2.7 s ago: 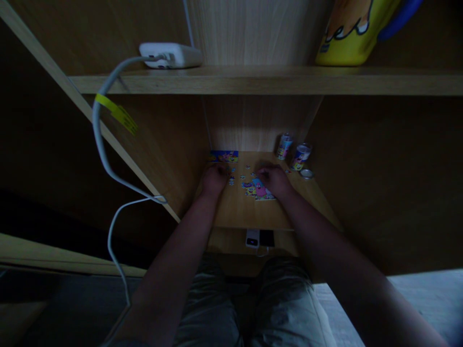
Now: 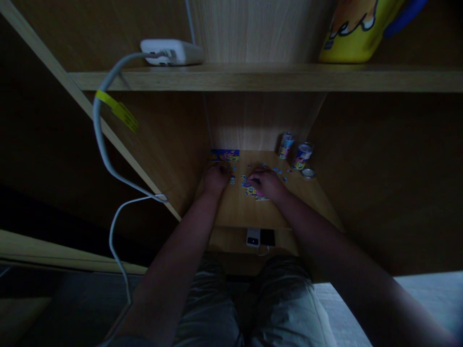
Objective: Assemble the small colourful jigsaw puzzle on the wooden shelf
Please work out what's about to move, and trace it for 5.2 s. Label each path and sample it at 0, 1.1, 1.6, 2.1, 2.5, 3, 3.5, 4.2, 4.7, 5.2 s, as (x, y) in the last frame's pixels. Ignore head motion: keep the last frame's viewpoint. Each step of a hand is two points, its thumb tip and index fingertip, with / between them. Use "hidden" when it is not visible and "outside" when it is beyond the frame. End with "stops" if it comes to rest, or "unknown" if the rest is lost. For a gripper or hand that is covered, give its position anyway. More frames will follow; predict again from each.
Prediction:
left hand: (225, 170)/(228, 168) (237, 176)/(242, 175) (245, 181)/(245, 179) (247, 178)/(246, 179) (246, 181)/(249, 181) (246, 181)/(248, 181) (247, 182)/(247, 184) (242, 176)/(245, 179) (222, 169)/(225, 166) (243, 179)/(233, 185)
right hand: (248, 181)/(247, 184) (256, 182)/(248, 187) (256, 182)/(248, 187) (256, 181)/(248, 186) (260, 176)/(252, 181) (261, 177)/(252, 182) (258, 182)/(251, 187) (259, 182)/(251, 187) (273, 166)/(265, 168) (289, 160)/(280, 160)

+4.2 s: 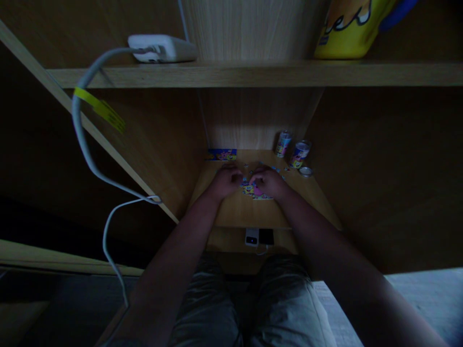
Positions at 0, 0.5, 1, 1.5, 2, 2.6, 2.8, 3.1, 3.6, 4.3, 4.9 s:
small blue and white jigsaw piece: hidden (230, 181) (230, 179) (231, 178) (231, 177) (236, 177) (237, 178) (239, 179) (239, 182) stops
left hand: (239, 175)/(242, 178) (219, 169)/(222, 166) (240, 179)/(230, 184) (237, 178)/(233, 179) (229, 176)/(232, 177) (233, 177)/(238, 178) (231, 176)/(239, 176) (236, 178)/(237, 179) (238, 182)/(238, 181) (237, 183)/(238, 182) (220, 166)/(225, 164)
right hand: (257, 181)/(249, 187) (271, 165)/(262, 167) (286, 158)/(277, 159) (294, 156)/(285, 156) (294, 156)/(285, 157) (282, 160)/(274, 162) (280, 160)/(272, 163) (271, 167)/(264, 170) (263, 177)/(256, 182) (262, 178)/(255, 184) (265, 173)/(258, 177)

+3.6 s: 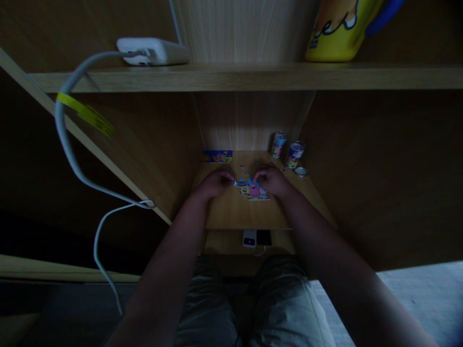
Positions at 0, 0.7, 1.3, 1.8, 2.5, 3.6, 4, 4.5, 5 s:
small blue jigsaw piece: hidden hidden (227, 170) (227, 170) (227, 170) (228, 172) (229, 173) (240, 178) (241, 178)
left hand: (234, 183)/(234, 183) (233, 185)/(234, 184) (216, 168)/(221, 166) (215, 175)/(217, 173) (217, 175)/(217, 175) (230, 178)/(229, 181) (231, 182)/(228, 180) (240, 177)/(239, 178) (237, 176)/(239, 177)
right hand: (259, 178)/(252, 184) (259, 179)/(252, 185) (261, 174)/(255, 178) (279, 161)/(273, 162) (280, 161)/(274, 161) (275, 162)/(270, 163) (273, 163)/(267, 165) (250, 173)/(246, 173) (247, 176)/(246, 175)

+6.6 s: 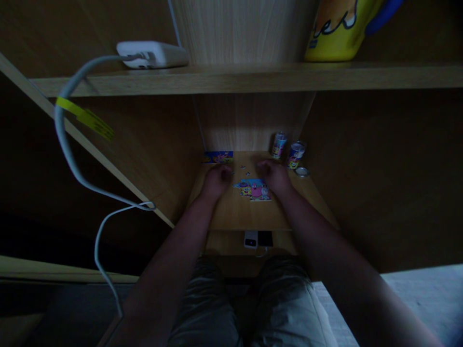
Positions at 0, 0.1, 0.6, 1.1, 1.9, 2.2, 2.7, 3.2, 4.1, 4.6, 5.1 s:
left hand: (229, 174)/(231, 174) (222, 172)/(224, 170) (220, 175)/(224, 173) (224, 175)/(223, 177) (223, 177)/(225, 168) (217, 175)/(216, 174) (221, 173)/(219, 175) (217, 168)/(218, 164) (221, 170)/(224, 170) stops
right hand: (260, 168)/(255, 167) (265, 166)/(260, 165) (271, 163)/(267, 162) (270, 165)/(266, 163) (287, 160)/(284, 160) (281, 164)/(281, 162) (283, 164)/(282, 161) (292, 159)/(283, 157) (262, 173)/(263, 172) stops

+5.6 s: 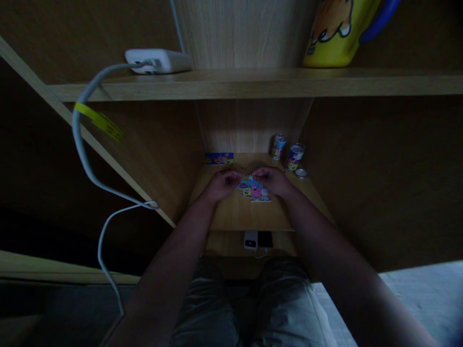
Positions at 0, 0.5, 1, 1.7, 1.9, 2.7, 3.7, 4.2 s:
small multicoloured jigsaw piece: (251, 176) (245, 182) (243, 184) stops
left hand: (240, 179)/(243, 178) (243, 185)/(239, 189) (237, 187)/(233, 190) (238, 187)/(233, 191) (238, 188)/(234, 191) (240, 187)/(236, 189) (242, 190)/(240, 191) (239, 181)/(238, 185)
right hand: (251, 177)/(252, 177) (246, 185)/(247, 184) (247, 187)/(249, 186) (244, 186)/(251, 188) (245, 185)/(252, 188) (245, 182)/(254, 189) stops

